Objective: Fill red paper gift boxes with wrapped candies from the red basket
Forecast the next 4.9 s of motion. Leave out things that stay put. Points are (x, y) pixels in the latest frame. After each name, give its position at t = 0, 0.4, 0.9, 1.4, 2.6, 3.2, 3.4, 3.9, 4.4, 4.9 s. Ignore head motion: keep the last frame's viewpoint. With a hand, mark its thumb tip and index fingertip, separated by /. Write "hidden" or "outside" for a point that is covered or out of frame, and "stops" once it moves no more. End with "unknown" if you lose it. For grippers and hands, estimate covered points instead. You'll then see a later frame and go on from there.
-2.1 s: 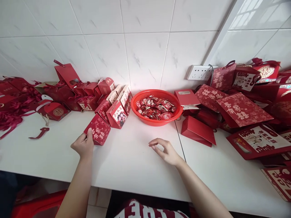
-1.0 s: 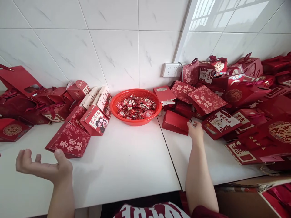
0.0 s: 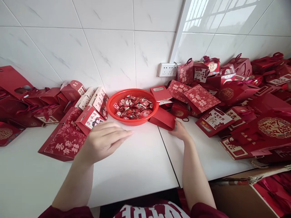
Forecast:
plain red gift box with window: (163, 119) (168, 123) (147, 152) (129, 143) (129, 141) (133, 146) (133, 152) (132, 147) (129, 146) (130, 131)
left hand: (123, 137)/(133, 134) (122, 139)/(129, 140) (137, 141)/(142, 135) (129, 136)/(134, 132) (128, 133)/(129, 136) (132, 144)/(135, 136) (135, 155)/(138, 142) (126, 142)/(132, 134) (129, 143)/(131, 144) (127, 136)/(123, 138)
right hand: (170, 129)/(175, 118) (186, 120)/(184, 118) (157, 125)/(155, 124) (139, 134)/(136, 135) (135, 133)/(140, 141) (130, 159)/(136, 161) (133, 149)/(133, 149) (141, 138)/(138, 129) (136, 133)/(133, 136) (147, 128)/(137, 124)

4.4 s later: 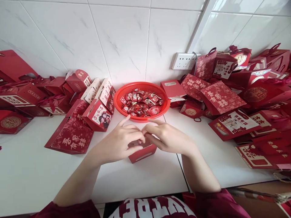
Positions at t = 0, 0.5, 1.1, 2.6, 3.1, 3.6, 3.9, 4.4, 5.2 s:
plain red gift box with window: (143, 150) (143, 131) (144, 138) (140, 130) (140, 130) (140, 132) (142, 133) (147, 139) (146, 135)
red wrapped candy with round label: hidden hidden hidden hidden (138, 107) (139, 106) (145, 114) (144, 139) (141, 140)
left hand: (141, 145)/(143, 146) (138, 136)/(133, 138) (140, 147)/(129, 147) (137, 125)/(131, 134) (137, 125)/(132, 134) (137, 125)/(132, 134) (138, 125)/(136, 134) (143, 146)/(135, 145) (139, 138)/(145, 135)
right hand: (149, 135)/(145, 138) (160, 129)/(148, 123) (162, 139)/(149, 135) (136, 104)/(137, 101) (140, 114)/(137, 103) (142, 106)/(138, 104) (147, 116)/(149, 114) (155, 110)/(153, 112) (162, 109)/(160, 111)

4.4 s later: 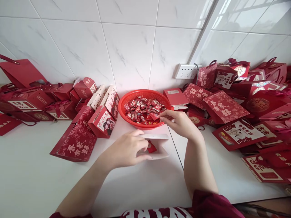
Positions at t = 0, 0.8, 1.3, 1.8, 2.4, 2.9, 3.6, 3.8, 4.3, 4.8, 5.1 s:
plain red gift box with window: (154, 147) (154, 143) (151, 145) (152, 148) (150, 146) (149, 146) (149, 146) (149, 146) (154, 156) (153, 146) (152, 148)
red wrapped candy with round label: (151, 147) (148, 148) (149, 149) (150, 150) hidden hidden hidden hidden (153, 153) (151, 151) (150, 153)
red wrapped candy with white label: hidden hidden hidden hidden (150, 111) (149, 111) (143, 128) (152, 127) (168, 144) (161, 123) (155, 104)
left hand: (151, 155)/(142, 153) (147, 146)/(152, 143) (150, 155)/(152, 144) (150, 158)/(152, 148) (149, 142)/(146, 145) (142, 129)/(140, 132) (136, 125)/(142, 128) (143, 131)/(145, 133) (152, 166)/(147, 152) (152, 154)/(147, 147) (151, 155)/(146, 147)
right hand: (162, 118)/(159, 120) (167, 117)/(165, 118) (153, 118)/(154, 116) unknown

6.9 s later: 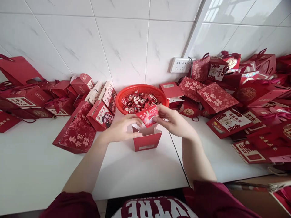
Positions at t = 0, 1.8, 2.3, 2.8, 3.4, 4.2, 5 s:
plain red gift box with window: (147, 139) (148, 137) (150, 134) (149, 135) (151, 145) (150, 141) (148, 135)
pink-red candy packet: (148, 116) hidden hidden hidden (146, 143) (148, 136) hidden
dark red wrapped candy: hidden hidden hidden (152, 102) (152, 100) (177, 131) hidden
left hand: (143, 135)/(144, 127) (142, 135)/(142, 137) (143, 134)/(143, 136) (142, 134)/(143, 137) (144, 155)/(153, 135) (145, 155)/(154, 134) (141, 126)/(142, 113)
right hand: (154, 119)/(152, 117) (149, 100)/(150, 100) (147, 103)/(148, 101) (147, 101)/(148, 102) (151, 100)/(148, 94) (185, 133)/(175, 123) (157, 126)/(150, 115)

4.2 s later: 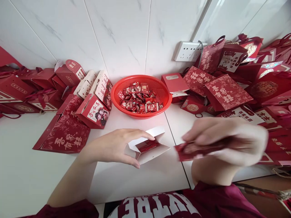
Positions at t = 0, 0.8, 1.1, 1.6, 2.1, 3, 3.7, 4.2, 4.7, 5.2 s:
plain red gift box with window: (149, 147) (147, 138) (147, 139) (142, 142) (144, 143) (71, 147) (84, 137) (78, 137) stops
pink-red candy packet: (148, 146) hidden hidden (141, 155) (144, 155) hidden hidden hidden hidden hidden
left hand: (144, 167)/(155, 139) (140, 130)/(141, 112) (145, 145)/(140, 117) (137, 128)/(137, 128) (134, 132)/(133, 123) (51, 150)/(40, 151) (76, 138)/(81, 130) (125, 140)/(128, 135) (123, 124)/(120, 116) (129, 119)/(120, 113)
right hand: (203, 150)/(192, 140) (159, 128)/(150, 115) (159, 127)/(153, 120) (158, 128)/(150, 121) (155, 133)/(148, 132) (145, 145)/(138, 142) (141, 151)/(137, 152) (141, 146)/(136, 148) (141, 146)/(136, 148) (144, 145)/(139, 146)

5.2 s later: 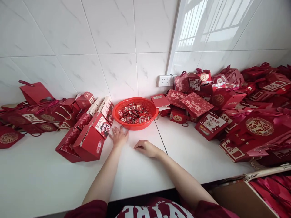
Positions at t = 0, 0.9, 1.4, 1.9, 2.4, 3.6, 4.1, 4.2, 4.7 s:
plain red gift box with window: (161, 101) (160, 96) (153, 127) (140, 138) (141, 144) (139, 148) (139, 145) stops
left hand: (128, 131)/(121, 127) (129, 134)/(123, 128) (118, 128)/(118, 129) (135, 130)/(135, 133) (135, 146)/(131, 142) (135, 128)/(130, 138) unknown
right hand: (139, 150)/(135, 150) (166, 101)/(166, 105) (165, 113)/(169, 118) (147, 124)/(144, 126) (145, 133)/(145, 132) (141, 130)/(141, 135) unknown

